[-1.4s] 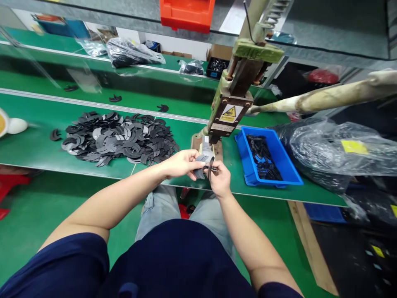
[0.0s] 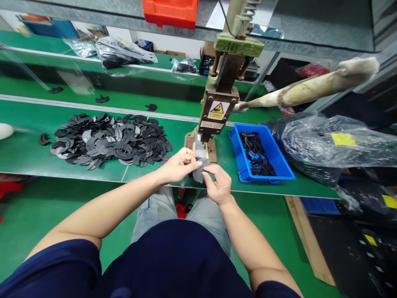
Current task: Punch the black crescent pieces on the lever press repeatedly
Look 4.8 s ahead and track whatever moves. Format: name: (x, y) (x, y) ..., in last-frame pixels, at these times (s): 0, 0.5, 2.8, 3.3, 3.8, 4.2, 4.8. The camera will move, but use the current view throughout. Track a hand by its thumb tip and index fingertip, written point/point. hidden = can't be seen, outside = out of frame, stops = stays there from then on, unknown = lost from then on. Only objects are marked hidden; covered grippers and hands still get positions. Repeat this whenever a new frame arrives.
black strip with crescent pieces: (200, 169) (176, 128) (191, 105) stops
black plastic strip: hidden hidden (257, 154) (214, 174) (209, 175) (189, 151) (202, 146)
left hand: (203, 164)/(194, 169) (178, 132)/(177, 135) (179, 168)/(180, 164) (210, 179)/(214, 173) (211, 178)/(207, 179) (194, 152)/(190, 149) (198, 147)/(200, 148)
right hand: (204, 176)/(203, 171) (213, 175)/(211, 169) (265, 153)/(264, 150) (222, 173)/(214, 170) (213, 175)/(206, 171) (241, 172)/(249, 163) (259, 154)/(266, 141)

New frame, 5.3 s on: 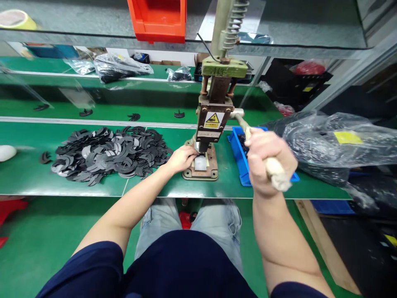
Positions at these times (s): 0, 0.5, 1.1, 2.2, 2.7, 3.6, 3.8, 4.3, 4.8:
press lever with taped handle: (257, 145) (242, 149) stops
black crescent piece: hidden hidden (175, 148) (186, 149) (194, 157) stops
left hand: (196, 155)/(199, 155) (171, 146)/(174, 143) (176, 150)/(177, 146) (191, 150)/(186, 150) (200, 152)/(194, 152) (203, 152)/(199, 149) (201, 153)/(199, 151) unknown
right hand: (249, 152)/(253, 157) (238, 175)/(237, 178) stops

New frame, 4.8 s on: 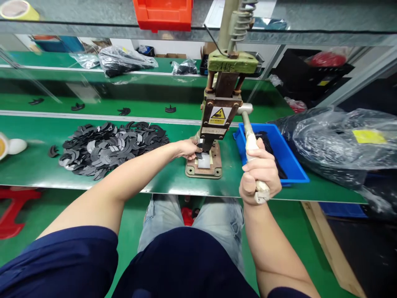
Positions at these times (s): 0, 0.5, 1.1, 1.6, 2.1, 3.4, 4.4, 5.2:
press lever with taped handle: (252, 147) (252, 147) (249, 147) (248, 145) (249, 146) (249, 145) (314, 92) (318, 91)
black plastic strip: hidden hidden (201, 154) (201, 154) (201, 154) (201, 154) (201, 152) (197, 163)
black crescent piece: (198, 153) (197, 152) (198, 151) (198, 151) (198, 151) (198, 151) (198, 153) (190, 162)
black crescent piece: hidden hidden (165, 152) (169, 155) (173, 150) (195, 149) (196, 150) (192, 159)
right hand: (245, 174)/(245, 176) (245, 173)/(246, 176) (243, 172)/(246, 175) (243, 173)/(247, 175) (243, 174)/(245, 174) (244, 175)/(246, 176) (289, 97)/(319, 50) (207, 169)/(210, 162)

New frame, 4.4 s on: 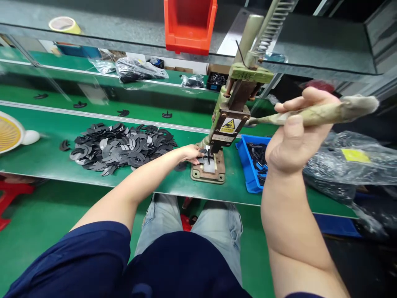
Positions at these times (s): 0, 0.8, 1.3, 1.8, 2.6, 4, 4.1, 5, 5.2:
black plastic strip: (209, 157) (209, 165) (212, 176) (215, 179) (212, 176) (201, 122) stops
black crescent piece: (208, 157) (208, 162) (213, 177) (213, 176) (208, 174) hidden hidden hidden hidden
black crescent piece: (203, 156) (201, 163) (206, 177) (208, 177) (202, 179) hidden hidden hidden hidden
left hand: (208, 156)/(203, 155) (207, 162)/(197, 163) (216, 173)/(203, 173) (211, 175)/(200, 178) (209, 174)/(202, 177) (182, 169)/(182, 167) (184, 180)/(185, 177) (188, 184)/(187, 181) (187, 182)/(187, 180)
right hand: (293, 117)/(314, 88) (215, 173)/(217, 167) (208, 178)/(210, 177) (212, 182)/(211, 179) (212, 182)/(211, 178) unknown

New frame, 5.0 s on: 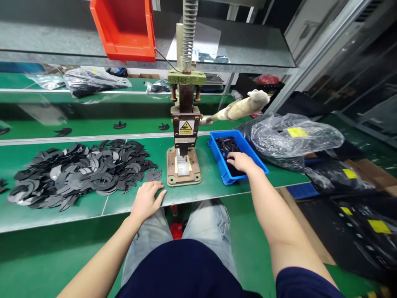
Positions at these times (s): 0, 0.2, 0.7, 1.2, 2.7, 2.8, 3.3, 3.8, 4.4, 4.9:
press lever with taped handle: (237, 109) (237, 109) (237, 109) (237, 109) (211, 149) stops
black plastic strip: hidden (238, 156) (193, 180) (190, 185) hidden hidden hidden hidden hidden hidden
black crescent piece: hidden hidden hidden hidden hidden hidden (152, 174) (155, 176) (170, 158) (176, 162)
left hand: (164, 192)/(163, 188) (163, 190)/(162, 187) (188, 187)/(189, 178) (189, 189)/(188, 187) (158, 162)/(159, 159) (154, 170)/(154, 166) (154, 180)/(153, 173) (156, 182)/(151, 181) (172, 159)/(165, 160) (180, 156)/(173, 159)
right hand: (226, 161)/(229, 159) (235, 156)/(236, 154) (201, 184)/(197, 177) (195, 188)/(190, 183) (212, 176)/(210, 176) (212, 175)/(211, 177) stops

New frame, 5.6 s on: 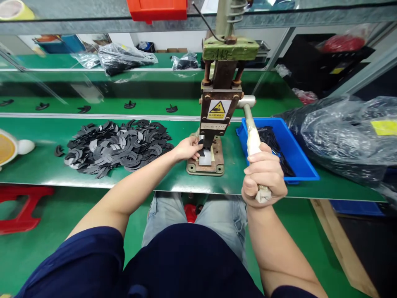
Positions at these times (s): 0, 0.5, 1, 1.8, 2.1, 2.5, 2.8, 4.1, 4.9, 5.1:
black crescent piece: hidden (177, 157) (179, 159) (180, 156) (181, 157) (177, 165) (179, 173) (196, 145) stops
left hand: (206, 146)/(199, 146) (172, 159)/(177, 152) (175, 165)/(179, 156) (177, 157)/(179, 151) (178, 157)/(180, 153) (182, 167)/(181, 160) (182, 189)/(181, 172) (201, 144)/(194, 146) stops

